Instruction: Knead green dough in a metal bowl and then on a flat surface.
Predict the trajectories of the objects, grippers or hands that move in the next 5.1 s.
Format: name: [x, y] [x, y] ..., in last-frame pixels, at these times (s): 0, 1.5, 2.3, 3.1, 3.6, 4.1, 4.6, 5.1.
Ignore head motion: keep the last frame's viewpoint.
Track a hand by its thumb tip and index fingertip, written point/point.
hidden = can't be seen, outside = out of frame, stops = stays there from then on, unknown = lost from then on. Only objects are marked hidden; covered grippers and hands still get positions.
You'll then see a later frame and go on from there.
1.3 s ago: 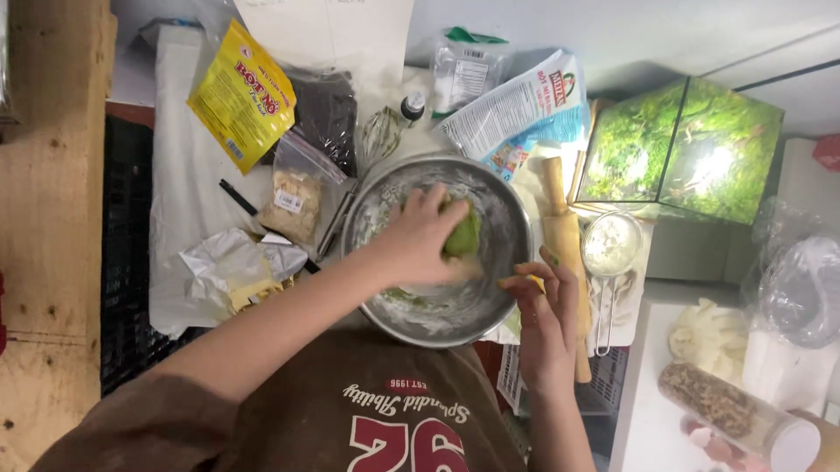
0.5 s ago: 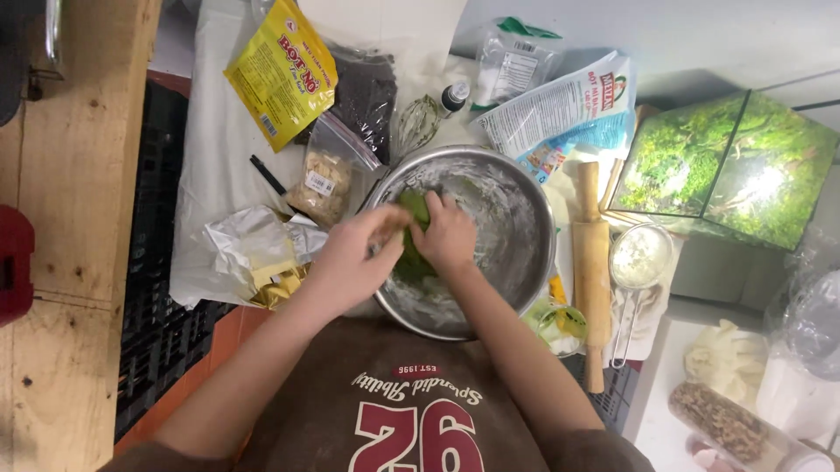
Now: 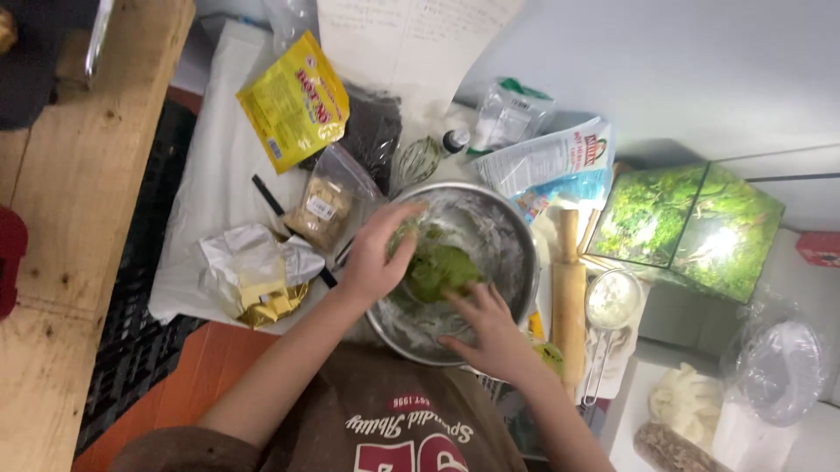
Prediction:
green dough: [441, 271] [424, 260] [433, 268] [441, 269] [431, 231] [443, 238] [441, 281] [429, 258]
metal mixing bowl: [446, 273] [449, 265] [438, 264] [419, 251] stops
left hand: [411, 234]/[417, 205] [401, 229]/[417, 175] [429, 253]/[440, 216] [438, 277]/[432, 250] [374, 246]/[405, 217] [425, 264]/[414, 221] [434, 313]/[409, 255] [436, 281]/[427, 223]
right hand: [447, 342]/[452, 285] [437, 268]/[438, 234] [429, 264]/[444, 245] [455, 227]/[461, 235] [532, 210]/[498, 172] [469, 252]/[506, 207] [551, 129]/[576, 126] [415, 313]/[445, 232]

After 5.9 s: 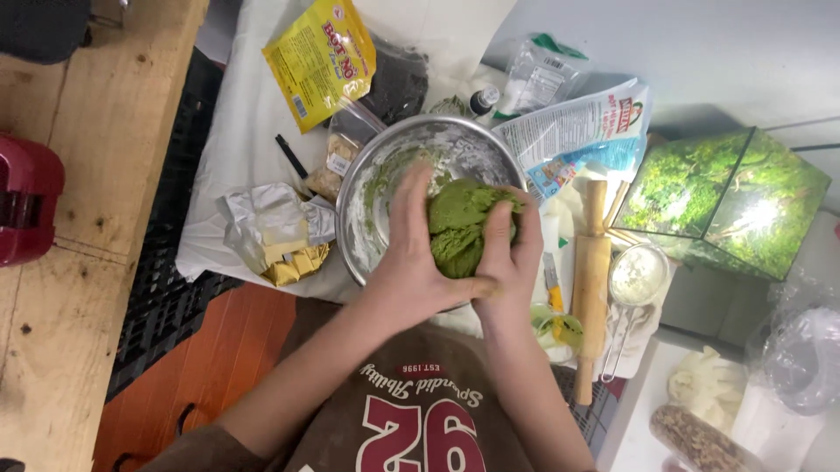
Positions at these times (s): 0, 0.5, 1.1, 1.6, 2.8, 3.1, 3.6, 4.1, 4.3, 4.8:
green dough: [465, 227] [475, 218] [472, 188] [496, 213] [464, 238] [479, 233] [476, 230] [457, 209] [452, 214] [452, 230]
left hand: [494, 292]/[421, 167] [466, 189]/[458, 190] [438, 161]/[473, 151] [521, 253]/[469, 205] [449, 248]/[445, 216] [419, 322]/[418, 170] [473, 262]/[447, 179] [447, 242]/[431, 214] [432, 260]/[419, 234] [387, 214]/[426, 198]
right hand: [501, 205]/[495, 192] [491, 190]/[491, 189] [450, 315]/[466, 238] [535, 182]/[522, 162] [439, 255]/[478, 190] [505, 207]/[517, 186] [531, 252]/[527, 204] [487, 132]/[492, 126] [494, 127]/[486, 126] [464, 312]/[438, 231]

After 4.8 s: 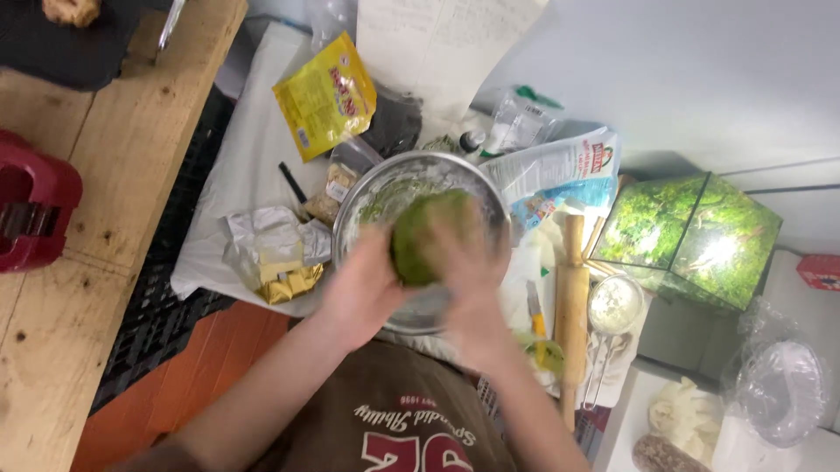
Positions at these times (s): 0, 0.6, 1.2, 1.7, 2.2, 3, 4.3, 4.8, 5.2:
green dough: [433, 236] [449, 233] [447, 239] [477, 249] [448, 223] [490, 255] [422, 333] [418, 318] [429, 308]
left hand: [374, 221]/[410, 212] [447, 234]/[438, 215] [437, 269]/[426, 246] [445, 297]/[444, 271] [438, 238]/[449, 222] [491, 275]/[473, 223] [420, 336]/[411, 285] [417, 355]/[397, 316] [374, 357]/[401, 292]
right hand: [442, 303]/[421, 236] [456, 226]/[455, 216] [467, 174]/[465, 183] [541, 139]/[537, 148] [414, 359]/[433, 284] [519, 211]/[511, 206] [536, 395]/[560, 356] [457, 286]/[440, 259] [496, 248]/[484, 239]

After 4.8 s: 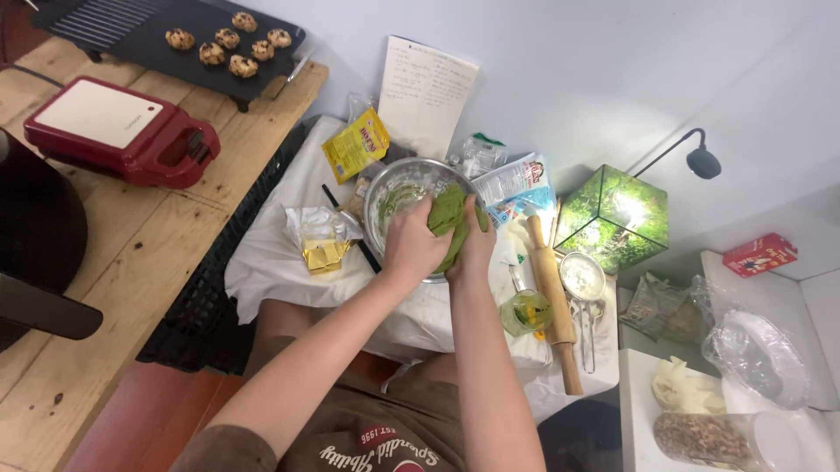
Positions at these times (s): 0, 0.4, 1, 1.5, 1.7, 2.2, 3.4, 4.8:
green dough: [451, 220] [458, 228] [433, 193] [488, 229] [498, 251] [490, 222] [463, 228] [433, 267]
left hand: [452, 226]/[439, 199] [427, 215]/[439, 215] [446, 197]/[439, 185] [460, 266]/[467, 212] [442, 245]/[406, 165] [489, 234]/[474, 200] [416, 219]/[450, 220] [423, 275]/[416, 257]
right hand: [475, 198]/[463, 197] [496, 181]/[490, 199] [517, 239]/[507, 185] [472, 230]/[493, 212] [514, 230]/[532, 228] [541, 223]/[537, 208] [483, 227]/[491, 191] [472, 231]/[450, 233]

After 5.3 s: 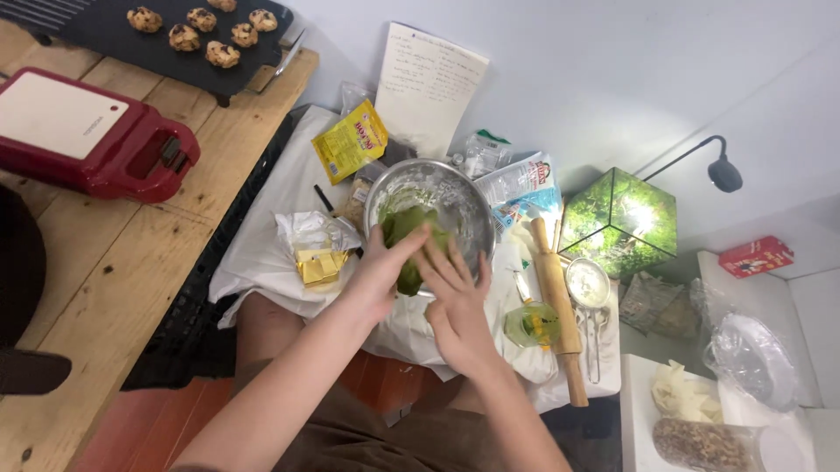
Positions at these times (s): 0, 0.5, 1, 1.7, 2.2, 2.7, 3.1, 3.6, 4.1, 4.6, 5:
green dough: [412, 244] [458, 272] [528, 254] [464, 247] [471, 240] [477, 234] [481, 230] [440, 217] [428, 241] [415, 225] [418, 245]
metal mixing bowl: [429, 226] [429, 226] [429, 226] [429, 226] [429, 226] [429, 226] [429, 226] [429, 226] [432, 243] [428, 241] [428, 236]
left hand: [411, 227]/[404, 219] [455, 278]/[444, 235] [424, 258]/[415, 217] [465, 246]/[457, 208] [571, 290]/[572, 234] unknown
right hand: [456, 286]/[433, 243] [489, 270]/[480, 255] [592, 246]/[568, 235] [495, 228]/[478, 214] unknown

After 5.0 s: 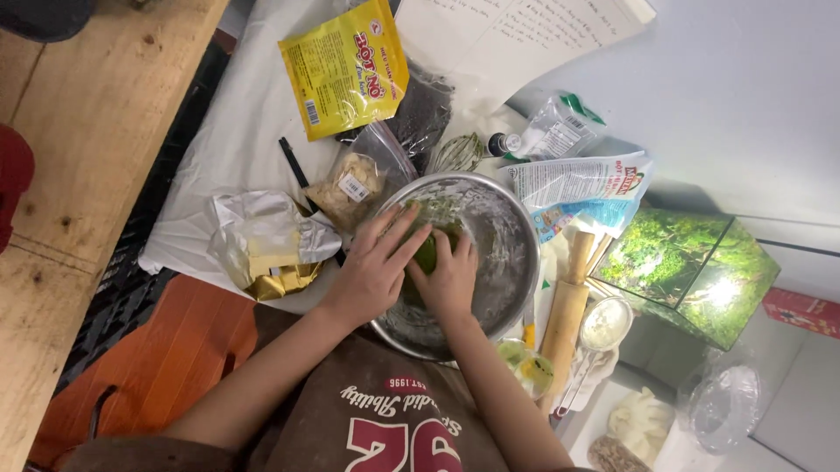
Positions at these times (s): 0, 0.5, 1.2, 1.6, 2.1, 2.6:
green dough: [430, 258] [451, 272] [454, 268] [496, 290] [660, 402] [564, 365]
metal mixing bowl: [448, 265] [462, 248] [469, 254] [484, 241] [476, 259] [299, 240]
left hand: [401, 259]/[427, 224] [412, 277]/[433, 229] [443, 242]/[437, 234] [434, 246]/[401, 236] [417, 253]/[404, 265] [194, 307]/[208, 303]
right hand: [410, 260]/[438, 229] [453, 301]/[469, 270] [463, 247]/[470, 247] [535, 258]/[508, 263] [665, 353]/[649, 358] [606, 347]/[588, 329]

